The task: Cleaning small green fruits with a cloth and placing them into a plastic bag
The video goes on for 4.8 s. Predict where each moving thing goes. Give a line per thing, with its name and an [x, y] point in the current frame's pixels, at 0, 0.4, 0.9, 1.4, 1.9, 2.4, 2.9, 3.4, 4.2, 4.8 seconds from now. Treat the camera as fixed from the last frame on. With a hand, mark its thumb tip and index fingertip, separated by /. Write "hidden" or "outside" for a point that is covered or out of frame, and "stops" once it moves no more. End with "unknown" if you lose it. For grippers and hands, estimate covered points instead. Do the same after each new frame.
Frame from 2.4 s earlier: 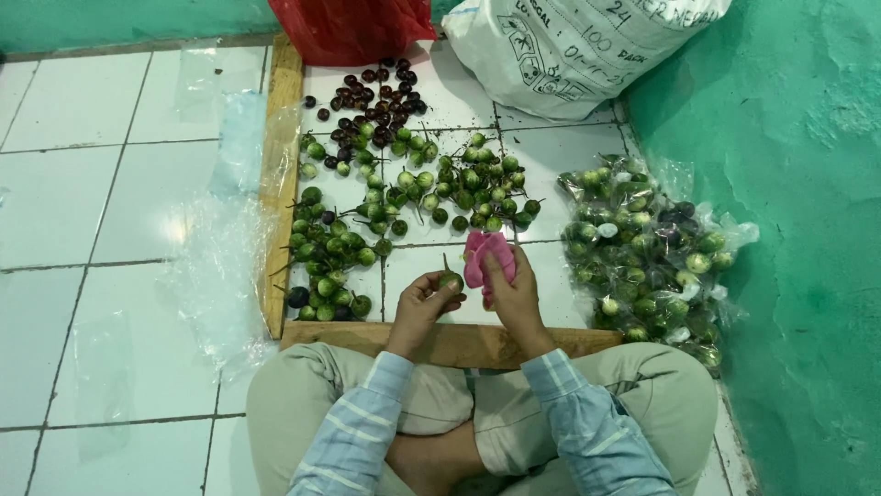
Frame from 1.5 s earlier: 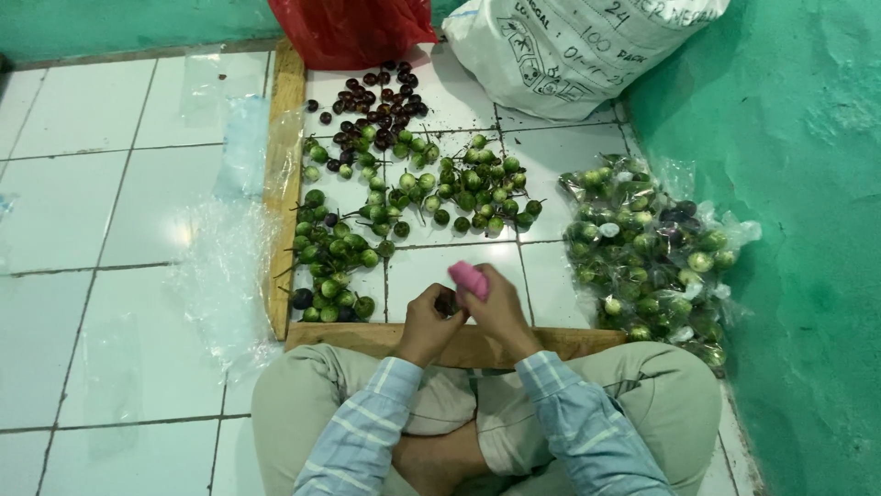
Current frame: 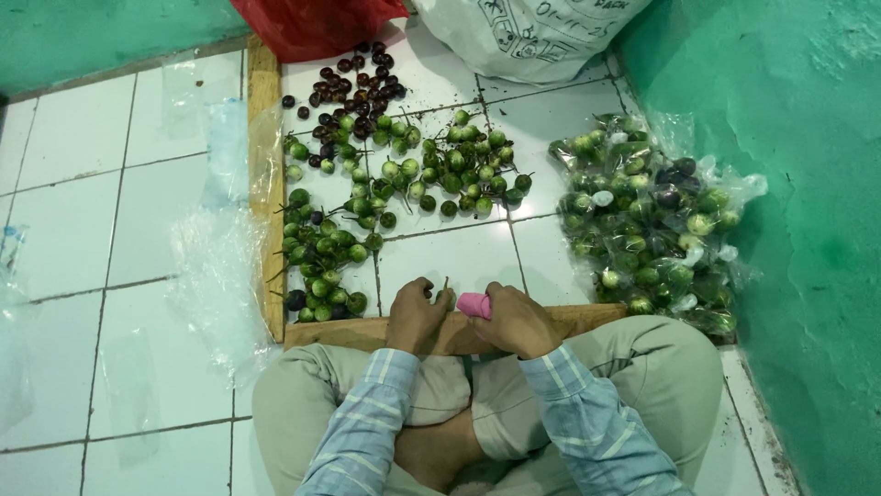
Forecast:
pink cloth: [474, 304] [480, 285] [477, 277] [466, 254] [448, 291] [436, 292] [429, 288] [424, 296] [447, 276] [418, 294]
small round green fruit: [428, 203] [428, 203] [442, 213] [436, 273] hidden hidden hidden hidden [428, 298] hidden
left hand: [447, 292]/[432, 289] [447, 252]/[434, 244] [441, 210]/[442, 206] [439, 254]/[445, 255] [434, 291]/[440, 292] [426, 284]/[431, 292] [418, 276]/[423, 290] [422, 283]/[425, 289] [448, 308]/[431, 279] [425, 287]/[426, 288]
right hand: [475, 322]/[489, 305] [479, 302]/[493, 284] [476, 295]/[489, 275] [464, 261]/[471, 222] [445, 276]/[435, 274] [422, 298]/[426, 273] [418, 296]/[420, 268] [422, 299]/[415, 284] [432, 291]/[435, 270] [404, 309]/[409, 272]

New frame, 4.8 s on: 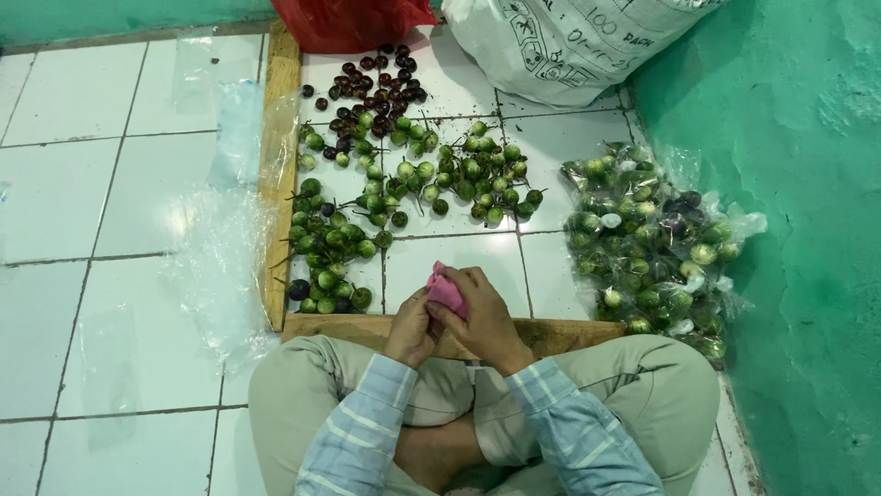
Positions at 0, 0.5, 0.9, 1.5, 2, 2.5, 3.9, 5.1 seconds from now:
pink cloth: [445, 291] [459, 282] [464, 276] [467, 276] [470, 279] [481, 272] [572, 247] [572, 233]
small round green fruit: hidden hidden hidden hidden hidden [458, 302] [433, 306] [433, 306]
left hand: [442, 286]/[443, 287] [440, 285]/[447, 283] [465, 298]/[455, 280] [452, 282]/[455, 275] [452, 282]/[459, 278] [476, 310]/[455, 272] [425, 289]/[421, 270] [471, 201]/[468, 203]
right hand: [430, 304]/[437, 268] [458, 278]/[451, 268] [447, 286]/[465, 250] [454, 281]/[469, 245] [465, 271]/[462, 266] [468, 280]/[469, 260] [560, 242]/[570, 230] [565, 221]/[567, 214]

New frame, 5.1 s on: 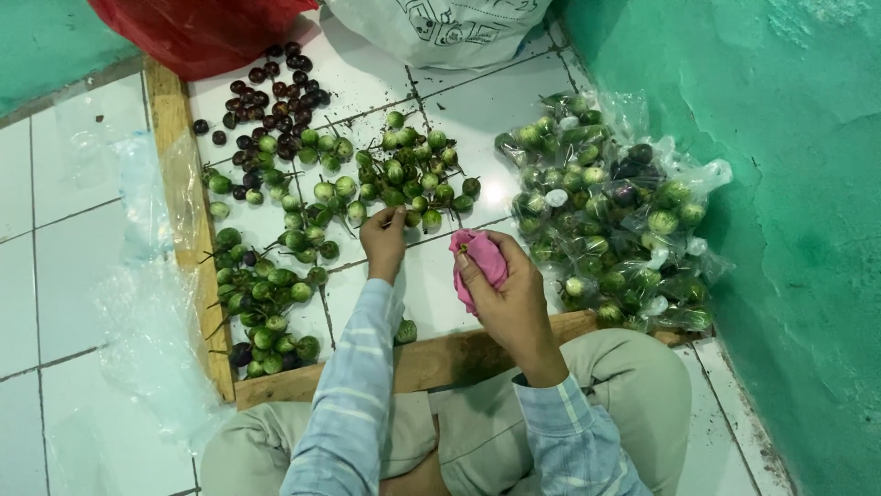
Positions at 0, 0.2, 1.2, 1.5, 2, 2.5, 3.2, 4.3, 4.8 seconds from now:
pink cloth: [478, 265] [476, 268] [349, 381] [356, 356] [352, 374] [349, 367] [354, 369] [350, 373] [346, 367]
small brownish green fruit: [412, 218] [406, 228] [370, 336] [364, 331] [371, 331] hidden hidden hidden hidden
left hand: [402, 211]/[402, 211] [393, 221]/[398, 221] [373, 332]/[374, 335] [352, 327]/[359, 325] [370, 332]/[374, 328] [365, 327]/[373, 321] [382, 335]/[388, 333] [370, 329]/[377, 331] [373, 331]/[377, 319]
right hand: [464, 254]/[471, 241] [466, 253]/[468, 239] [352, 354]/[350, 345] [372, 336]/[370, 299] [355, 346]/[350, 342] [351, 361]/[351, 328] [342, 357]/[352, 342] [353, 359]/[352, 339] [344, 367]/[352, 323]

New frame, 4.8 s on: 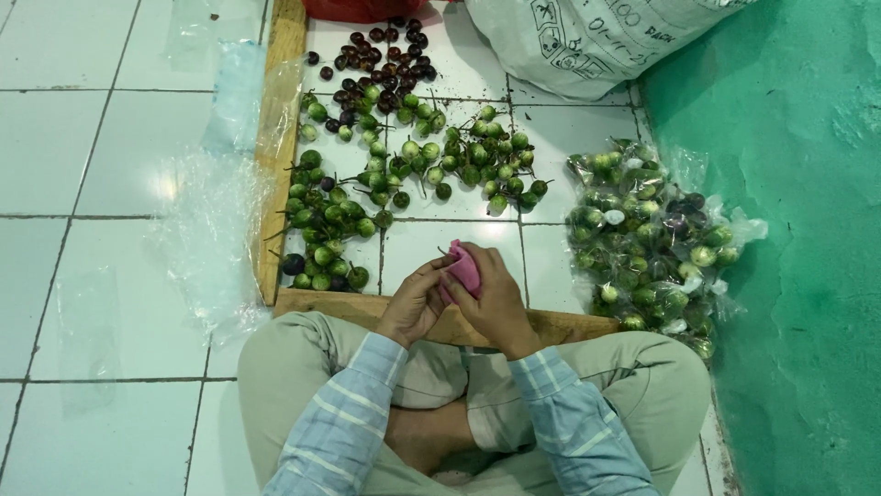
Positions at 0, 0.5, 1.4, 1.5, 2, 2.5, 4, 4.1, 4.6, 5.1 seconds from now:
pink cloth: [461, 270] [458, 272] [457, 312] [461, 313] [458, 327] [471, 318] stops
small clear plastic bag: hidden hidden hidden hidden hidden [222, 279] [281, 244] [328, 235] [451, 204] [456, 229]
left hand: [448, 268]/[453, 260] [446, 266]/[447, 266] [442, 260]/[443, 264] [443, 260]/[443, 265] [409, 264]/[403, 256] [218, 287]/[201, 285] [257, 278]/[278, 281] [294, 270]/[313, 281] [396, 233]/[385, 219] [442, 239]/[443, 222]
right hand: [444, 276]/[457, 244] [457, 264]/[458, 263] [453, 337]/[466, 308] [451, 337]/[467, 309] [428, 316]/[435, 297] [234, 298]/[244, 288] [314, 230]/[355, 168] [361, 225]/[387, 175] [490, 213]/[485, 206] [472, 246]/[468, 225]

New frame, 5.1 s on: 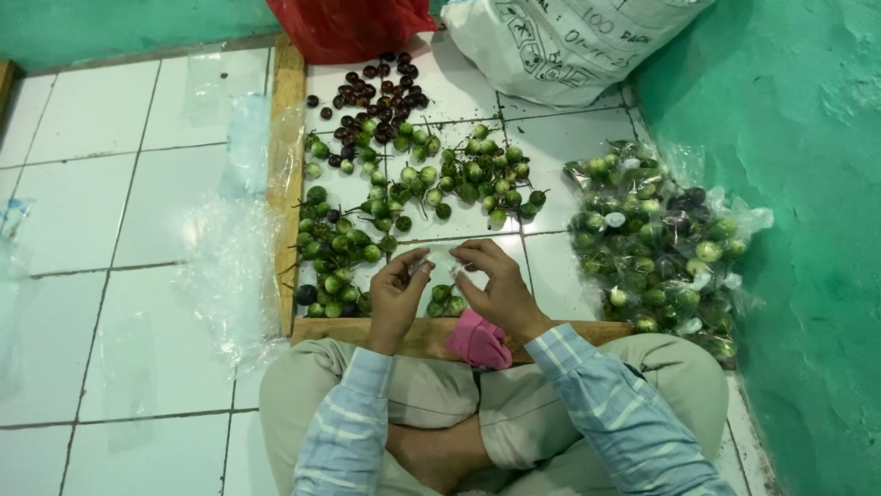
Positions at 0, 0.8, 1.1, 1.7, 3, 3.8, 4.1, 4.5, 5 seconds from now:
small brownish green fruit: [440, 293] [440, 293] hidden hidden [436, 289] [433, 242] [423, 256] [425, 260] [426, 266]
small clear plastic bag: [439, 256] [434, 257] [439, 255] [444, 275] [413, 266] [408, 257] [413, 261] [413, 264] [421, 268]
left hand: [428, 267]/[428, 251] [431, 269]/[436, 268] [429, 269]/[437, 272] [455, 283]/[435, 260] [390, 257]/[393, 255] [393, 254]/[396, 256] [406, 256]/[413, 260] [402, 253]/[411, 255] [412, 257]/[417, 253]
right hand: [454, 272]/[448, 252] [452, 275]/[447, 270] [456, 275]/[449, 269] [455, 286]/[456, 243] [445, 299]/[429, 288] [429, 255]/[428, 227] [420, 267]/[415, 242] [436, 269]/[420, 244] [426, 271]/[424, 250]

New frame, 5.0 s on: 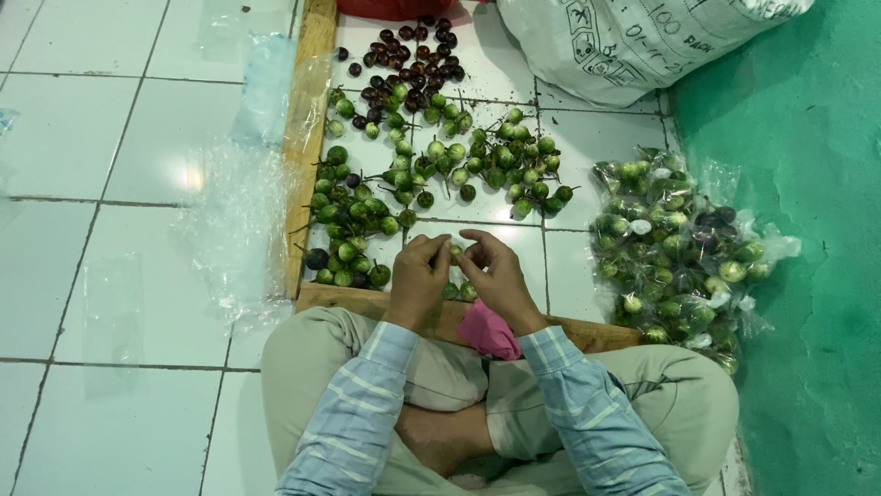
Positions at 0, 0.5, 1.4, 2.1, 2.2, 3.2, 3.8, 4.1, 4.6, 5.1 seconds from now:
small round green fruit: [467, 291] [467, 291] [476, 258] [465, 256] [466, 255] [435, 255] hidden hidden hidden hidden
small round green fruit: [449, 291] [449, 291] [449, 291] hidden hidden [437, 287] [444, 246] [443, 250] hidden hidden
small clear plastic bag: [453, 254] [451, 250] [447, 253] [451, 260] [453, 260] [434, 254] [441, 261] [442, 262] [457, 262] [479, 273]
left hand: [446, 242]/[450, 238] [428, 234]/[436, 232] [430, 233]/[437, 232] [454, 248]/[459, 246] [454, 247]/[460, 246] [412, 234]/[419, 233] [423, 234]/[431, 234] [435, 238]/[443, 238] [445, 254]/[447, 257] [461, 267]/[458, 264]
right hand: [458, 258]/[457, 236] [484, 248]/[479, 243] [477, 267]/[468, 243] [451, 263]/[467, 250] [451, 261]/[470, 249] [441, 298]/[429, 285] [445, 254]/[444, 232] [446, 254]/[443, 240] [469, 263]/[457, 236] [497, 267]/[493, 261]

